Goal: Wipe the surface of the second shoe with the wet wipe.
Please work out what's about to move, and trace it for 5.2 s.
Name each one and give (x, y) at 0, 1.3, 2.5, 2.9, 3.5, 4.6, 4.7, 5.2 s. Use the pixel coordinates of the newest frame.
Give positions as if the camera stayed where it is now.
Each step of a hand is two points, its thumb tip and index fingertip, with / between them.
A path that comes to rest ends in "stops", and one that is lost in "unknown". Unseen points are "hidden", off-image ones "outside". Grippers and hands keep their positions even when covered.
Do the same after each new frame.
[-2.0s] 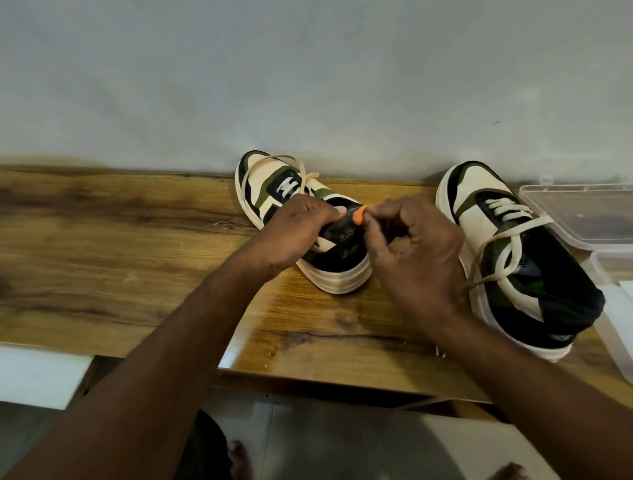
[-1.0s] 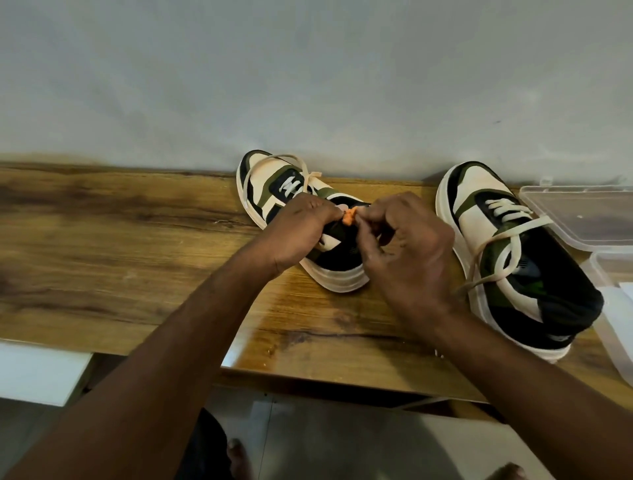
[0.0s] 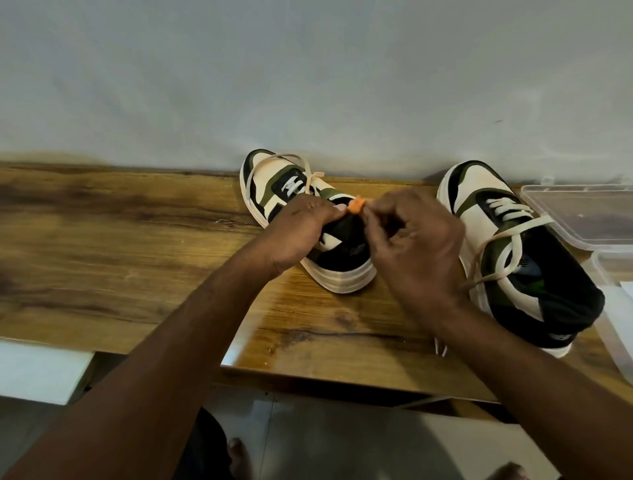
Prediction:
cream, green and black sneaker: (301, 205) (324, 206) (321, 219) (322, 221) (323, 219) (329, 209) (327, 209) (333, 201)
crumpled orange-stained wet wipe: (357, 206) (391, 204) (292, 253) (290, 261) (309, 241) (279, 249) (283, 246) (320, 220)
left hand: (336, 206)/(341, 233) (365, 238)/(355, 243) (304, 212)/(297, 226) (302, 214)/(296, 231) (301, 217)/(292, 230) (295, 208)/(298, 204) (294, 208)/(297, 200) (304, 205)/(306, 198)
right hand: (372, 214)/(374, 210) (404, 207)/(409, 198) (303, 269)/(296, 259) (310, 278)/(297, 273) (336, 245)/(332, 242) (294, 277)/(282, 252) (300, 273)/(290, 250) (328, 248)/(321, 220)

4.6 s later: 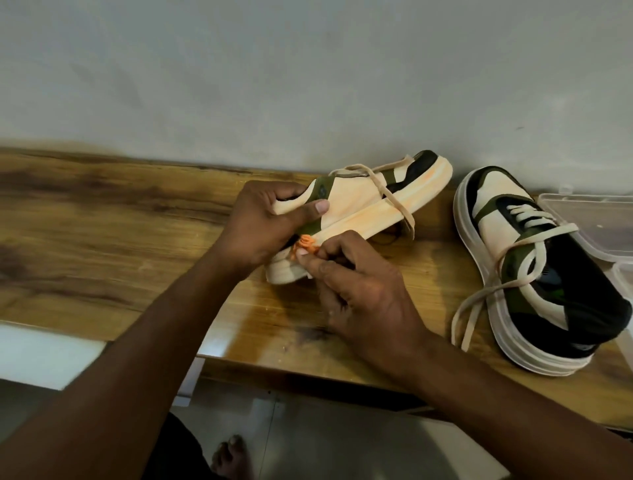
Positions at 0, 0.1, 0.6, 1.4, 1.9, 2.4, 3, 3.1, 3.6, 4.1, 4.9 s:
cream, green and black sneaker: (354, 208) (352, 207) (359, 200) (362, 200) (362, 207) (365, 201) (359, 203) (363, 205) (361, 204) (349, 210) (341, 211)
crumpled orange-stained wet wipe: (305, 245) (308, 242) (345, 218) (346, 216) (379, 201) (345, 220) (387, 190) (418, 173) (417, 175) (397, 189) (419, 179)
left hand: (320, 206)/(323, 202) (319, 206)/(322, 197) (329, 202)/(331, 195) (331, 205)/(331, 199) (336, 213)/(338, 197) (333, 210)/(335, 200) (330, 208)/(332, 194) (332, 209)/(333, 192) (330, 210)/(333, 196) (315, 215)/(321, 203) (307, 212)/(310, 202)
right hand: (318, 274)/(307, 248) (324, 271)/(314, 246) (352, 247)/(347, 219) (351, 241)/(346, 216) (388, 229)/(383, 203) (361, 250)/(352, 225) (398, 216)/(390, 193) (429, 194)/(421, 174) (427, 196)/(419, 176) (406, 217)/(399, 192) (426, 199)/(421, 182)

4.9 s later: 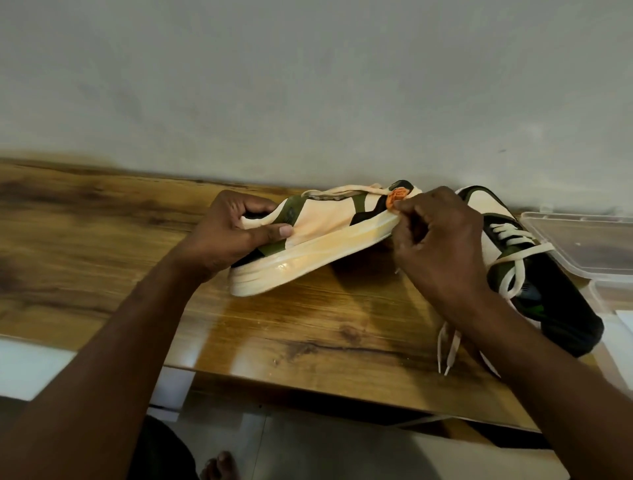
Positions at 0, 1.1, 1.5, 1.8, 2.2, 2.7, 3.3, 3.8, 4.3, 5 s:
cream, green and black sneaker: (323, 229) (324, 221) (313, 230) (311, 230) (311, 232) (315, 228) (303, 219) (306, 221) (308, 222) (302, 224)
crumpled orange-stained wet wipe: (398, 199) (385, 220) (391, 224) (390, 224) (391, 229) (387, 221) (405, 218) (421, 211) (423, 208) (359, 223)
left hand: (290, 229)/(294, 219) (354, 230)/(329, 202) (350, 267)/(317, 204) (342, 272)/(336, 210) (356, 272)/(331, 203) (349, 271)/(332, 200) (365, 263)/(346, 210) (383, 263)/(360, 215) (385, 264)/(361, 217) (362, 253)/(356, 221)
right hand: (404, 218)/(399, 203) (395, 234)/(388, 218) (400, 239)/(396, 224) (395, 236)/(396, 220) (369, 242)/(394, 223) (376, 276)/(392, 221) (405, 228)/(405, 215) (426, 225)/(419, 216) (428, 222)/(421, 214) (372, 248)/(358, 237)

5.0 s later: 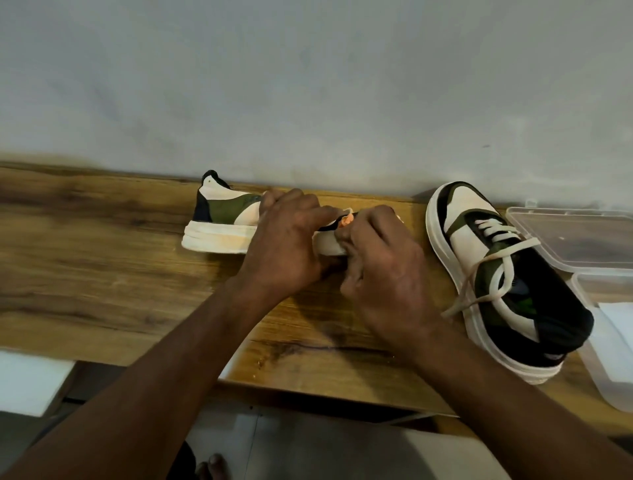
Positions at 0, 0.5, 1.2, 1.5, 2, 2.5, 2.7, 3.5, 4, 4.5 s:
cream, green and black sneaker: (289, 222) (286, 223) (280, 222) (285, 224) (309, 208) (314, 200) (314, 197) (315, 194) (317, 193) (334, 197)
crumpled orange-stained wet wipe: (346, 221) (342, 222) (375, 218) (393, 233) (410, 186) (352, 219) (356, 214) (364, 209) (369, 207) (361, 205)
left hand: (351, 251)/(344, 219) (343, 251)/(340, 218) (349, 268)/(331, 217) (347, 268)/(331, 218) (346, 242)/(324, 193) (364, 254)/(351, 211) (362, 254)/(349, 202) (358, 242)/(349, 195) (361, 239)/(341, 193) (356, 252)/(331, 202)
right hand: (360, 245)/(346, 234) (357, 249)/(343, 237) (385, 231)/(378, 220) (391, 229)/(390, 225) (418, 186)/(417, 178) (351, 236)/(349, 230) (361, 227)/(360, 215) (375, 228)/(368, 219) (378, 225)/(371, 215) (380, 223)/(366, 214)

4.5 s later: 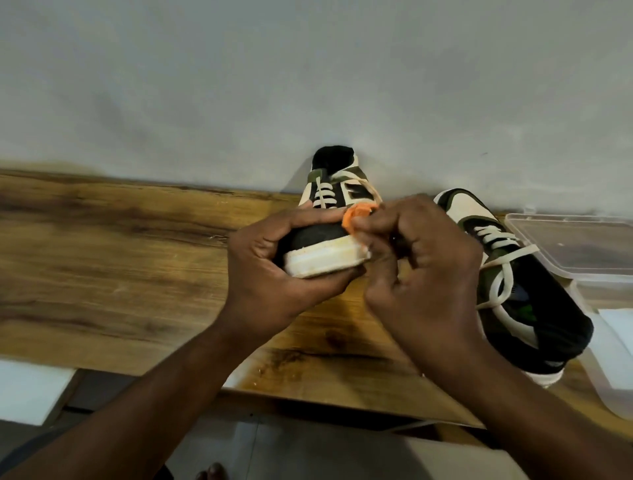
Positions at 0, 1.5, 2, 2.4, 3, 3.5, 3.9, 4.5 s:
cream, green and black sneaker: (331, 208) (327, 205) (317, 211) (315, 221) (348, 229) (357, 229) (345, 239) (346, 238)
crumpled orange-stained wet wipe: (358, 216) (326, 232) (326, 227) (298, 258) (320, 256) (314, 252) (367, 225) (381, 222)
left hand: (353, 262)/(329, 213) (328, 261)/(302, 216) (304, 275)/(277, 227) (307, 306)/(295, 233) (310, 301)/(317, 238) (316, 294)/(318, 243) (320, 295)/(314, 244) (318, 293)/(312, 247)
right hand: (377, 234)/(363, 225) (341, 246)/(331, 238) (340, 245)/(331, 232) (309, 279)/(306, 251) (330, 275)/(326, 254) (331, 270)/(319, 252) (377, 240)/(373, 226) (392, 235)/(386, 224)

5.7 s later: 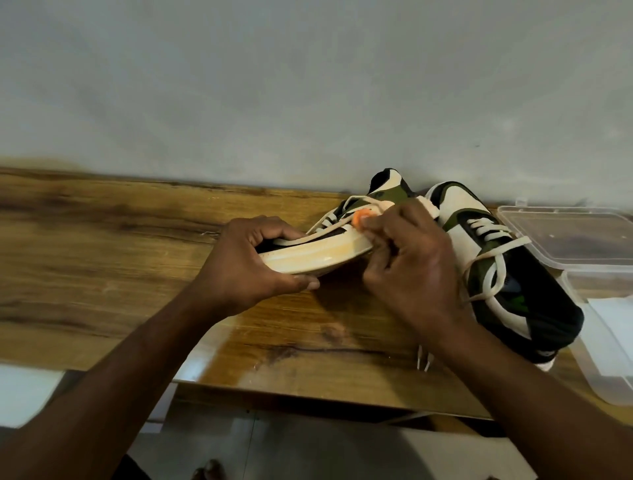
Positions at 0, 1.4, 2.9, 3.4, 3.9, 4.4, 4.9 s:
cream, green and black sneaker: (346, 233) (334, 239) (331, 238) (332, 237) (325, 235) (295, 237) (273, 244)
crumpled orange-stained wet wipe: (364, 219) (368, 219) (384, 209) (403, 202) (393, 205) (366, 217) (359, 221)
left hand: (317, 288)/(310, 241) (296, 280)/(295, 242) (293, 283)/(294, 247) (288, 282)/(292, 247) (273, 277)/(285, 240) (342, 287)/(313, 200) (338, 266)/(310, 209)
right hand: (381, 241)/(366, 218) (374, 242)/(366, 227) (386, 231)/(380, 218) (406, 218)/(399, 205) (401, 224)/(394, 208) (367, 232)/(365, 218) (371, 234)/(364, 223)

